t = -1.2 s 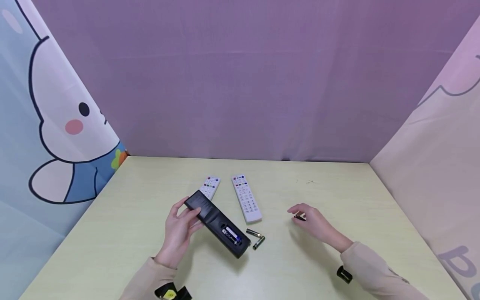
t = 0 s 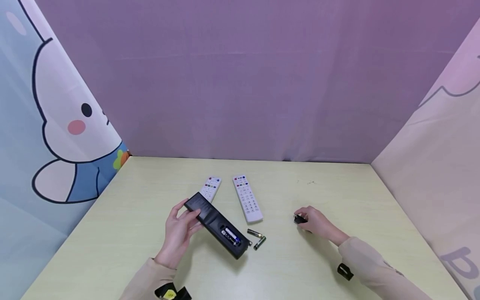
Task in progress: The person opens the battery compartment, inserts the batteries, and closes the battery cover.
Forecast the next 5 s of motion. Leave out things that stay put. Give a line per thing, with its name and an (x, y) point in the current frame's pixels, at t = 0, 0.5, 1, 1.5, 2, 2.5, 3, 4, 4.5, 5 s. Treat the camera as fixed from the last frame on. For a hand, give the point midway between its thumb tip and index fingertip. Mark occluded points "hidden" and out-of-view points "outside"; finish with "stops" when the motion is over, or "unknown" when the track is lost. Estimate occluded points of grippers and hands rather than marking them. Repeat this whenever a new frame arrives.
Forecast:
black remote control: (217, 225) (217, 226) (219, 225) (222, 224) (224, 224) (227, 223) (228, 223) (228, 222) (230, 223) (232, 224)
black battery cover: (300, 220) (302, 222) (293, 223) (282, 224) (272, 223) (262, 226) (256, 228) (250, 228) (248, 232) (246, 235)
left hand: (191, 207) (191, 207) (192, 206) (195, 206) (198, 205) (202, 205) (203, 204) (204, 203) (205, 203) (208, 204)
right hand: (296, 222) (295, 222) (287, 218) (275, 217) (267, 215) (259, 217) (254, 220) (245, 227) (244, 227) (241, 226)

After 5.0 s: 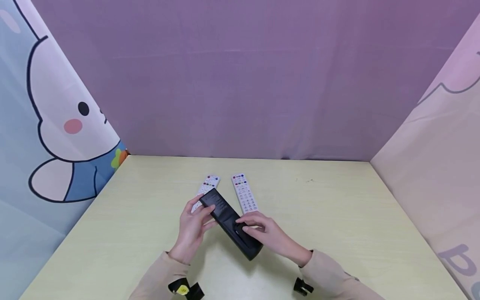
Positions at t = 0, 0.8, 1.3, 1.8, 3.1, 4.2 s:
black remote control: (230, 223) (230, 226) (230, 224) (226, 217) (220, 215) (216, 219)
left hand: (206, 203) (204, 203) (204, 202) (198, 200) (193, 194) (191, 194)
right hand: (239, 225) (235, 230) (237, 228) (239, 236) (238, 235) (234, 240)

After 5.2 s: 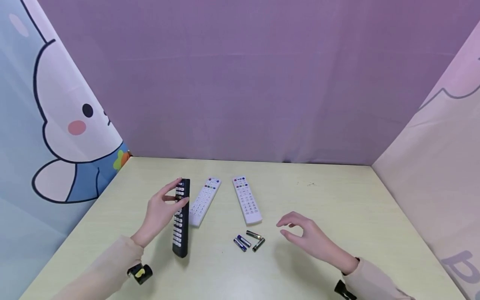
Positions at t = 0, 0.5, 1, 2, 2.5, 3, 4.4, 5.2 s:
black remote control: (181, 218) (158, 212) (145, 207) (146, 205) (147, 207) (149, 207) (145, 206) (145, 206)
left hand: (182, 189) (172, 187) (163, 185) (162, 185) (164, 187) (164, 191) (201, 192) (207, 200)
right hand: (278, 230) (286, 228) (291, 227) (294, 227) (294, 227) (294, 227) (284, 226) (279, 226)

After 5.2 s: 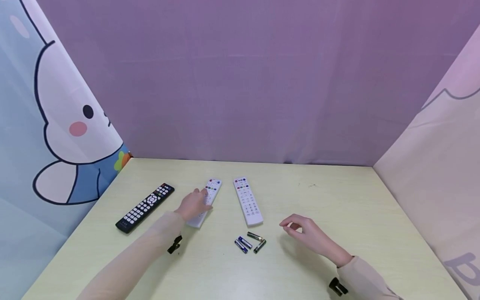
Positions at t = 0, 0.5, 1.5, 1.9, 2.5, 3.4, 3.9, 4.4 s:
white remote control: (204, 204) (204, 204) (207, 194) (211, 193) (214, 194) (223, 200) (224, 202) (225, 206)
left hand: (208, 201) (207, 201) (207, 191) (208, 191) (209, 193) (216, 201) (219, 204) (209, 196)
right hand: (280, 228) (282, 227) (276, 234) (271, 237) (259, 239) (244, 231) stops

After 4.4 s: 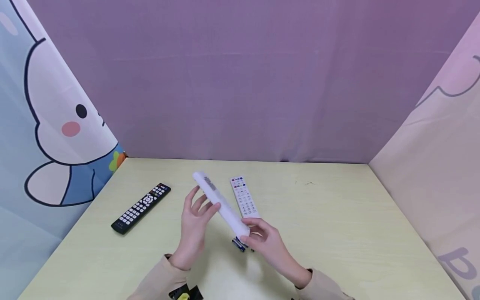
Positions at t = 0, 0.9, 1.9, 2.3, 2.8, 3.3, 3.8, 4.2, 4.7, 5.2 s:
white remote control: (222, 205) (223, 214) (226, 215) (226, 217) (226, 218) (227, 218) (228, 218) (227, 217) stops
white battery cover: hidden (237, 228) (243, 232) (243, 233) (244, 234) (244, 234) (246, 233) stops
left hand: (206, 195) (194, 195) (200, 198) (201, 199) (202, 200) (203, 200) (205, 200) (203, 200) (200, 200) (198, 202)
right hand: (240, 230) (241, 240) (235, 234) (234, 235) (235, 236) (236, 236) (238, 236) (238, 234) (240, 230) (240, 228)

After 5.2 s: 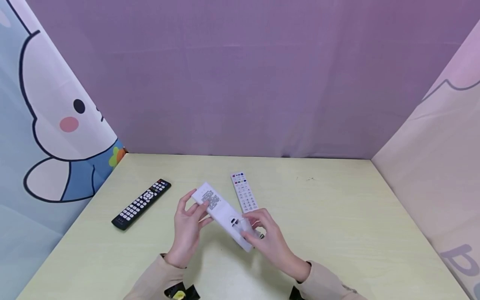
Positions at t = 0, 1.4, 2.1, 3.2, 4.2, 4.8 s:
white remote control: (224, 216) (196, 217) (194, 218) (199, 219) stops
white battery cover: (250, 228) (277, 227) (280, 227) hidden (287, 230) (287, 230)
left hand: (198, 199) (168, 201) (166, 204) (171, 204) stops
right hand: (241, 225) (273, 229) (278, 229) (264, 236) (258, 244) (257, 248)

